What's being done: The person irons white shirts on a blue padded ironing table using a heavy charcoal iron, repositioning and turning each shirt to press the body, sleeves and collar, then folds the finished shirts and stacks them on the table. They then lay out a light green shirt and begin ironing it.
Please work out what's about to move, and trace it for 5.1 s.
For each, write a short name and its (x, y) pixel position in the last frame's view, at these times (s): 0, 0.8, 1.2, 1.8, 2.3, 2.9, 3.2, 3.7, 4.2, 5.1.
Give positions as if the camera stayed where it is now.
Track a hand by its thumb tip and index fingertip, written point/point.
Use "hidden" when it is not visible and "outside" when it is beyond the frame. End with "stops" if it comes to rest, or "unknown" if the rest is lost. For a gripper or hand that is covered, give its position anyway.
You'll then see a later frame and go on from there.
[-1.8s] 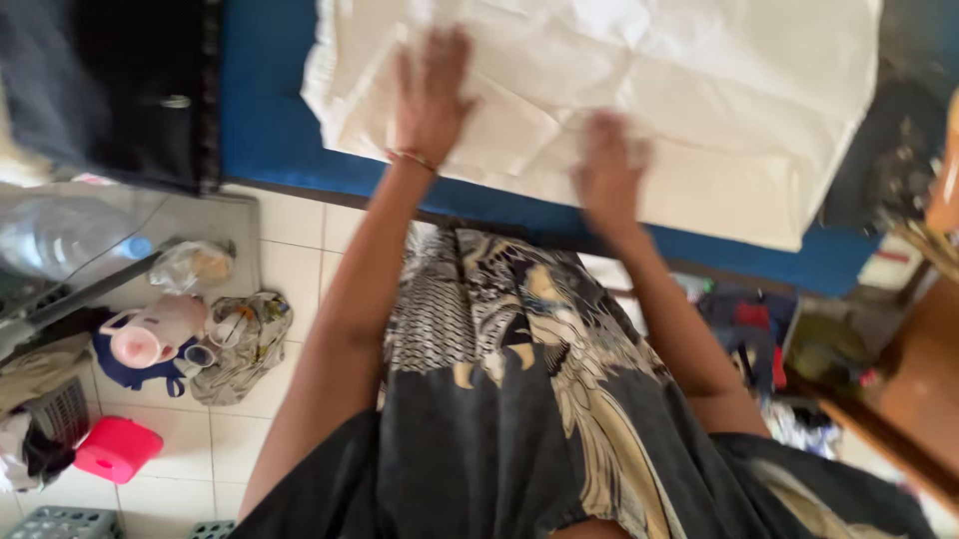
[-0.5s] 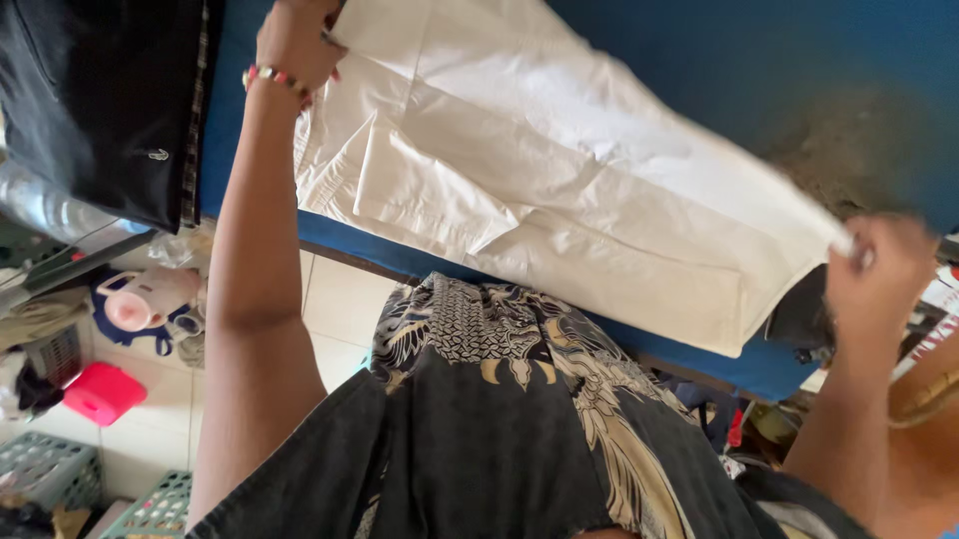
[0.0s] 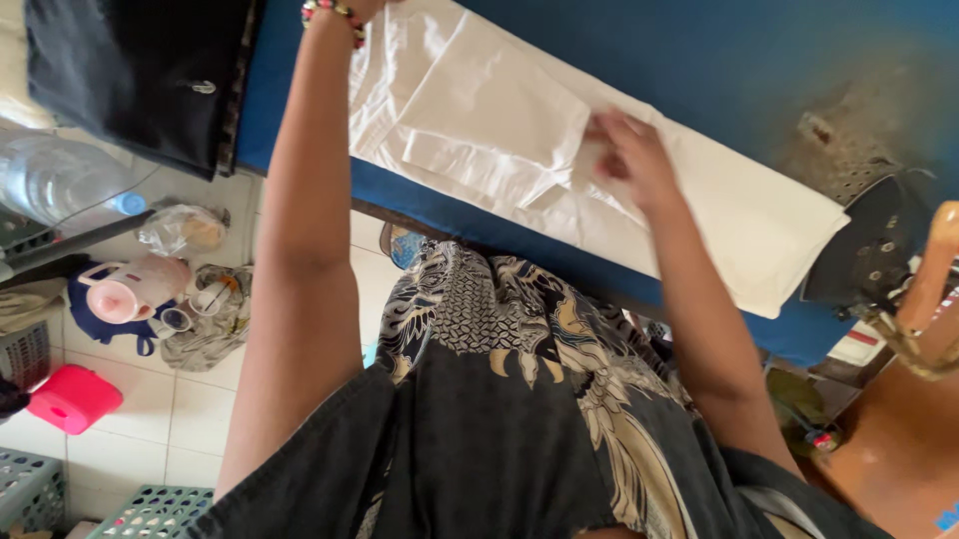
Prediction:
white collared button-up shirt: (577, 172) (598, 157) (585, 158) (585, 158) (585, 158) (583, 144) (598, 145) (601, 155) (581, 157) (546, 113)
black iron with wooden handle: (884, 247) (884, 247) (884, 247) (695, 203) (829, 236) (905, 150) stops
right hand: (608, 129)/(597, 130) (784, 182)/(804, 153) (836, 264)/(913, 264) (694, 224)/(711, 221) (832, 232)/(844, 233) (768, 134)/(798, 102) (541, 205)/(530, 197) (589, 128)/(616, 104) (611, 198)/(641, 168) (551, 203)/(576, 171)

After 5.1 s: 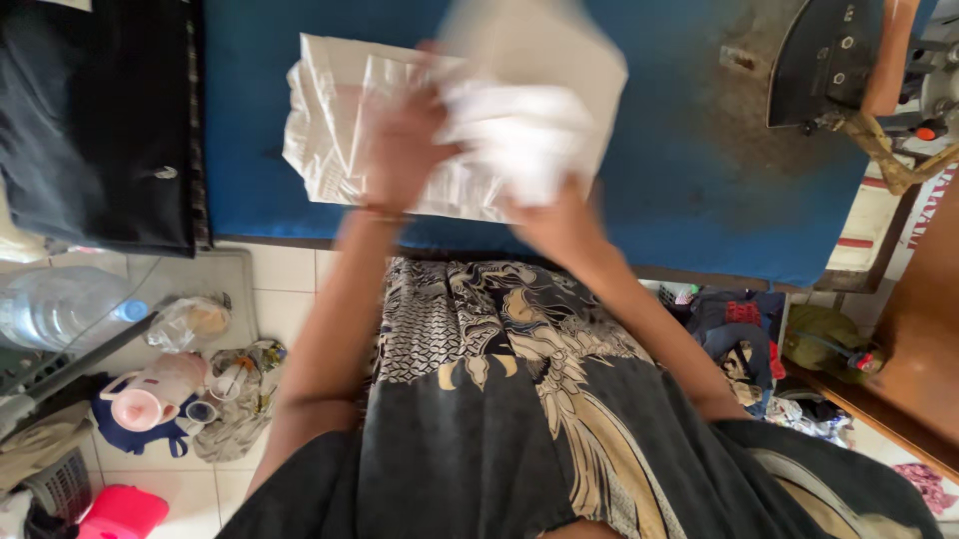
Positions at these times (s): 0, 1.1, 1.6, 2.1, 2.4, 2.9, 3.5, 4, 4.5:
white collared button-up shirt: (479, 120) (437, 156) (530, 85) (509, 111) stops
left hand: (478, 142)/(461, 89) (365, 149)/(352, 116) (464, 40)/(477, 22) (441, 72)/(434, 40) (422, 19)/outside (435, 6)/outside (509, 80)/(523, 51) (505, 93)/(515, 53) (508, 92)/(517, 52)
right hand: (513, 203)/(527, 166) (537, 184)/(560, 157) (548, 217)/(508, 202) (532, 120)/(536, 96) (487, 65)/(502, 51) (507, 67)/(512, 56) (535, 73)/(539, 35) (539, 65)/(566, 18) (613, 63)/outside

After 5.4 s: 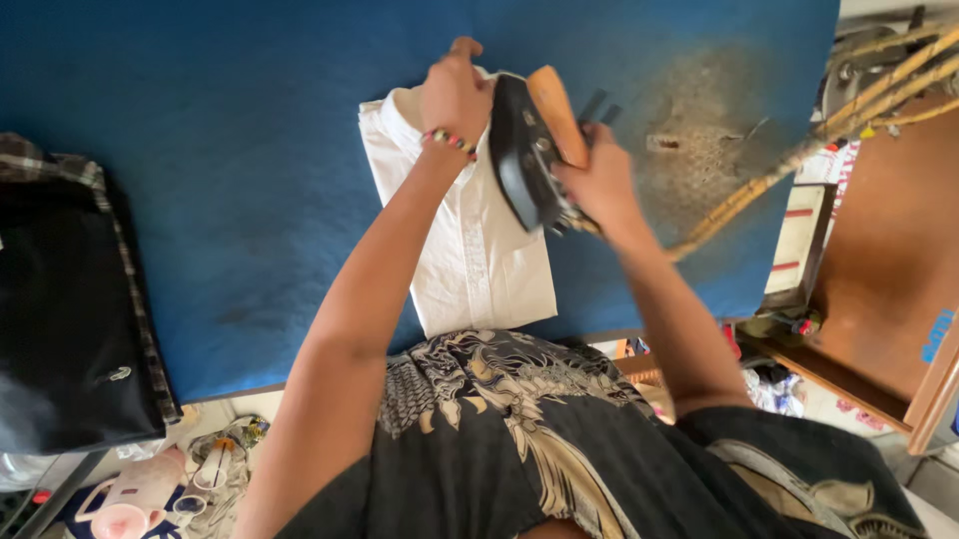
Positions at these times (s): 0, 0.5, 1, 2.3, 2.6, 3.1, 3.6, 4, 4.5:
white collared button-up shirt: (468, 210) (461, 196) (436, 207) (440, 223) (427, 226) (382, 317) (382, 317) (437, 258) (376, 263)
black iron with wooden handle: (536, 147) (642, 82) (653, 80) (655, 69) (574, 186) (344, 278) (520, 219) (473, 161) (605, 169)
left hand: (481, 80)/(471, 49) (393, 133)/(369, 139) (340, 236)/(324, 242) (333, 225)/(326, 201) (348, 205)/(332, 200) (218, 234)/(211, 235) (297, 283)/(296, 275) (361, 226)/(358, 229) (242, 182)/(194, 165)
right hand: (567, 165)/(588, 135) (644, 123)/(676, 86) (542, 187)/(548, 158) (671, 34)/(699, 17) (603, 197)/(613, 183) (378, 290)/(379, 246) (554, 216)/(558, 168) (504, 138)/(507, 114) (618, 170)/(645, 128)

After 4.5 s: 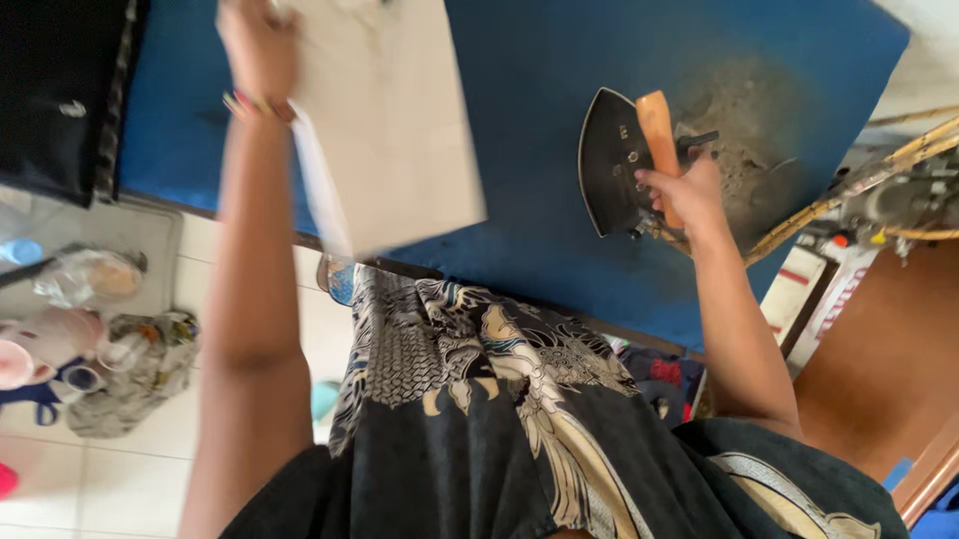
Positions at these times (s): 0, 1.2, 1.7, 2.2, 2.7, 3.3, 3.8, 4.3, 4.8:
white collared button-up shirt: (382, 112) (334, 47) (334, 47) (348, 69) (334, 77) (379, 115) (363, 111) (368, 108) (369, 101)
black iron with wooden handle: (629, 162) outside outside (525, 26) (498, 57) (569, 143) (468, 65) (566, 75) (566, 75)
left hand: (284, 25)/outside (359, 32)/outside (296, 98)/(263, 56) (289, 192)/(284, 212) (373, 230)/(370, 188) (403, 99)/(378, 60) (323, 11)/outside (286, 17)/outside (278, 16)/(256, 14)
right hand: (641, 171)/(679, 145) outside (568, 18)/outside (546, 40)/(564, 29) (520, 61)/(539, 48) (584, 142)/(603, 147) (481, 66)/(509, 60) (434, 207)/(469, 160) (440, 200)/(464, 159)

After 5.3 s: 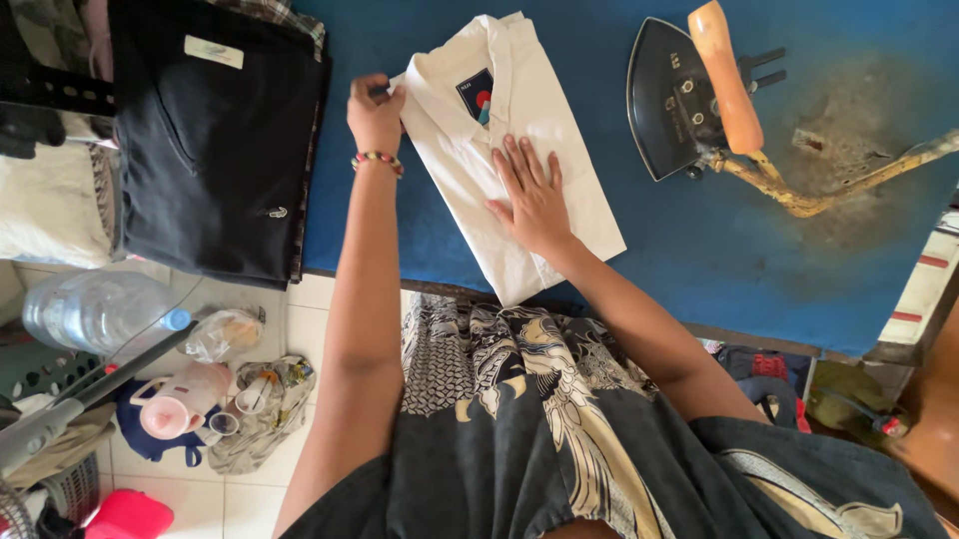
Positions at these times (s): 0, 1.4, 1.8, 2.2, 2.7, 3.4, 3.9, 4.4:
white collared button-up shirt: (506, 157) (411, 248) (211, 135) (209, 118) stops
black iron with wooden handle: (689, 97) (689, 97) (689, 97) (689, 97) (689, 97) (689, 97) (689, 97) (663, 62)
white V-neck T-shirt: hidden hidden hidden hidden (757, 525) outside (788, 440) (531, 63)
left hand: (405, 82)/(385, 70) (373, 317)/(353, 287) (209, 247)/(183, 221) (403, 285)/(400, 259) outside (727, 446)/(762, 433) (662, 312)/(731, 261) (496, 149)/(458, 136)
right hand: (486, 202)/(496, 149) (485, 93)/(463, 86) (299, 3)/outside (555, 246)/(573, 226) (729, 515)/(755, 538) outside (794, 512)/(827, 451) (668, 38)/outside

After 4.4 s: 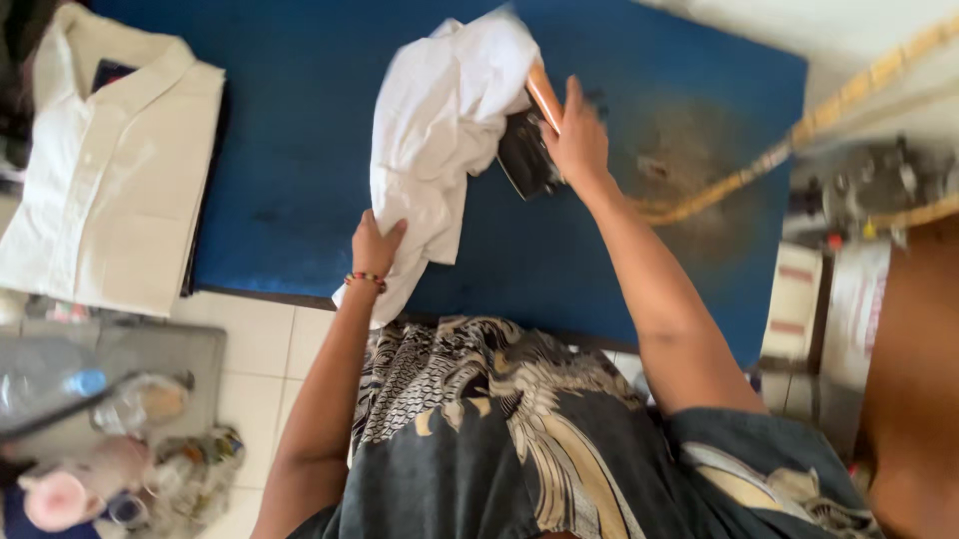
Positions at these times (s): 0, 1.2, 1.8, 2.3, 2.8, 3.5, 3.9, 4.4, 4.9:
black iron with wooden handle: (536, 138) (677, 179) stops
white V-neck T-shirt: (435, 142) (450, 189) (517, 336) (576, 182) (484, 195) (547, 340) (547, 401) (473, 377) (501, 284)
left hand: (414, 214)/(382, 205) (354, 183)/(325, 151) (513, 410)/(520, 369) (354, 214)/(367, 203) (406, 277)/(420, 253) (333, 353)/(329, 335) (202, 402)/(168, 404) (290, 368)/(290, 353) (520, 255)/(530, 231)
right hand: (541, 122)/(573, 62) (570, 126)/(559, 117) (471, 282)/(454, 255) (631, 250)/(641, 183) (537, 283)/(540, 258) (685, 382)/(689, 347) (728, 396)/(742, 386) (645, 382)/(652, 388) (563, 257)/(568, 234)

